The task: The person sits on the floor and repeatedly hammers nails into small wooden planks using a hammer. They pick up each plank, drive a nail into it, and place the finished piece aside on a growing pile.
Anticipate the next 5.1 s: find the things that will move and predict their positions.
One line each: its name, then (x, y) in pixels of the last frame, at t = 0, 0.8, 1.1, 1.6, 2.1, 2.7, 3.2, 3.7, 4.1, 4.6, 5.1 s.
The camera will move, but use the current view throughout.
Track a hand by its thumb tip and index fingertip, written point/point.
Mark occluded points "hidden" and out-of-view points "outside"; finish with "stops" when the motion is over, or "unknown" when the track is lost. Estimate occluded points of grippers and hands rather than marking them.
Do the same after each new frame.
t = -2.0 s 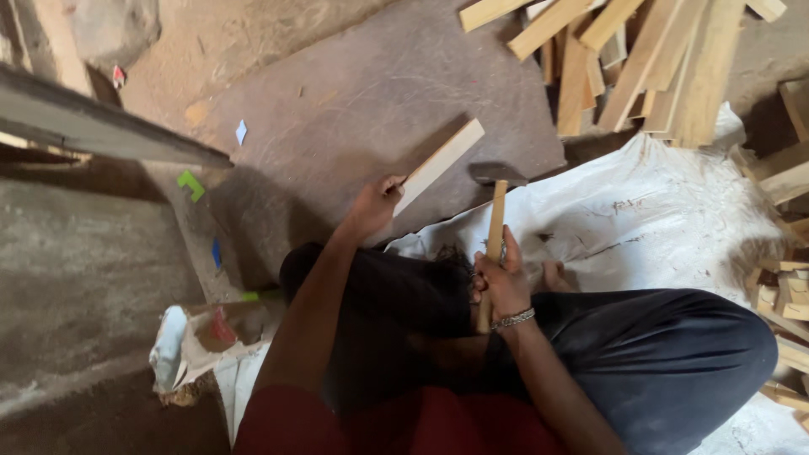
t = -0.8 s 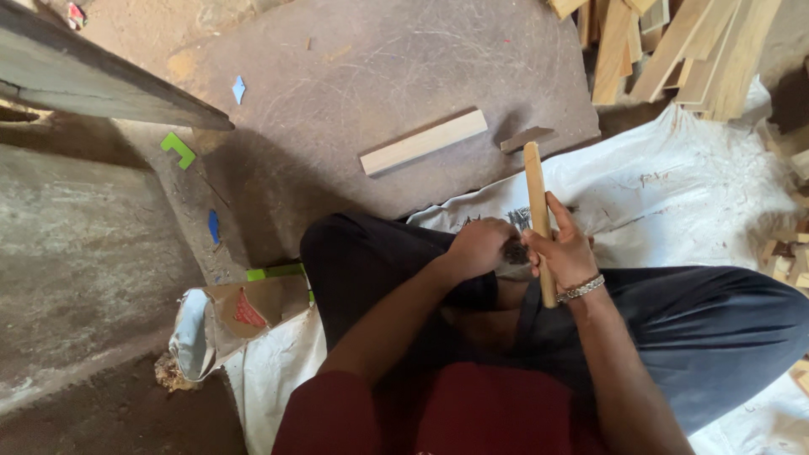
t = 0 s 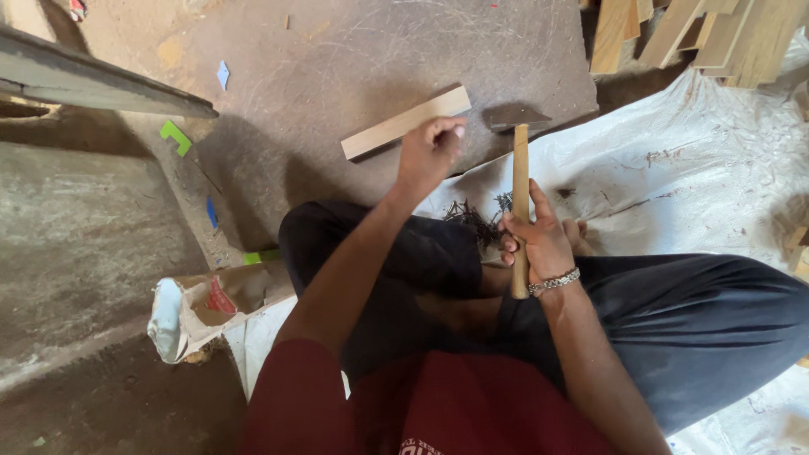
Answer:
wooden-handled hammer: (521, 193) (520, 188) (517, 185) (478, 127) (486, 130) (514, 194) (516, 205) (518, 165) (495, 156) (512, 194) (519, 188)
small dark nail: (455, 130) (454, 86) (454, 89) (443, 93) (444, 93) hidden hidden (338, 143) stops
small dark nail: hidden hidden hidden hidden hidden hidden hidden hidden hidden (488, 211) (448, 138)
left hand: (457, 136)/(462, 126) (459, 86)/(458, 78) (459, 93)/(460, 83) (456, 96)/(440, 60) (446, 105)/(426, 55) (453, 110)/(448, 88) (373, 123)/(348, 114) (490, 249)/(489, 238) (496, 234)/(500, 222) (482, 217)/(487, 208) (452, 140)/(453, 133)
right hand: (507, 219)/(528, 181) (506, 214)/(529, 178) (500, 213)/(527, 168) (477, 178)/(490, 126) (485, 188)/(499, 140) (495, 219)/(526, 183) (495, 223)/(526, 187) (495, 203)/(531, 176) (489, 204)/(512, 156) (501, 216)/(520, 180) (506, 210)/(526, 171)

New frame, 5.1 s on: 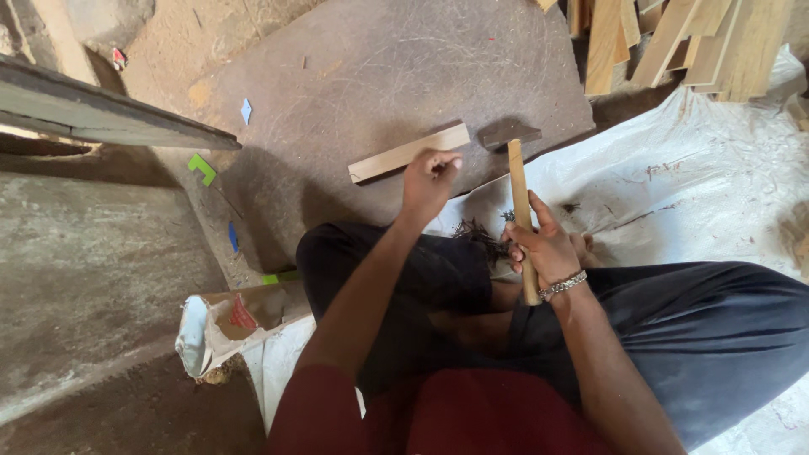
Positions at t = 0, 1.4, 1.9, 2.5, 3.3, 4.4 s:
wooden-handled hammer: (521, 206) (514, 197) (488, 162) (488, 147) (517, 218) (574, 143)
brown-grained wooden plank: (664, 40) (664, 40) (664, 40) (664, 40) hidden outside
small dark nail: (453, 162) (458, 125) (458, 130) (455, 132) hidden hidden
left hand: (456, 164)/(458, 157) (460, 130)/(457, 112) (459, 137)/(437, 98) (456, 139)/(430, 96) (433, 135)/(432, 107) (770, 92)/(743, 66)
right hand: (509, 227)/(528, 191) (501, 226)/(528, 183) (485, 207)/(497, 156) (486, 203)/(497, 157) (500, 236)/(527, 203) (536, 215)/(528, 211)

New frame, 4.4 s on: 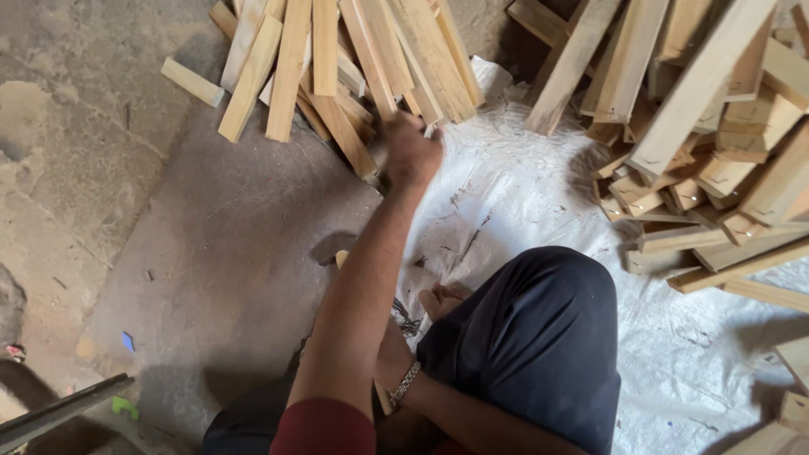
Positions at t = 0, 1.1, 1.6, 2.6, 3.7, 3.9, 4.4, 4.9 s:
wooden-handled hammer: (343, 259) (355, 327) (348, 320) (347, 331) (337, 330) (336, 330) (325, 321) (282, 316)
brown-grained wooden plank: (370, 61) (281, 294) (233, 334) stops
small dark nail: hidden hidden hidden (342, 346) (271, 279) stops
left hand: (446, 134)/(419, 126) (259, 335)/(262, 327) (297, 357)/(296, 350) (339, 353)/(342, 342) (268, 278)/(267, 272) (265, 279)/(264, 273) (267, 285)/(258, 277) (277, 284)/(236, 274)
right hand: (346, 340)/(344, 335) (347, 347)/(350, 332) (347, 355)/(355, 335) (351, 367)/(351, 335) (346, 345)/(343, 343) (346, 346)/(341, 343) (341, 363)/(341, 320) (312, 362)/(300, 320)

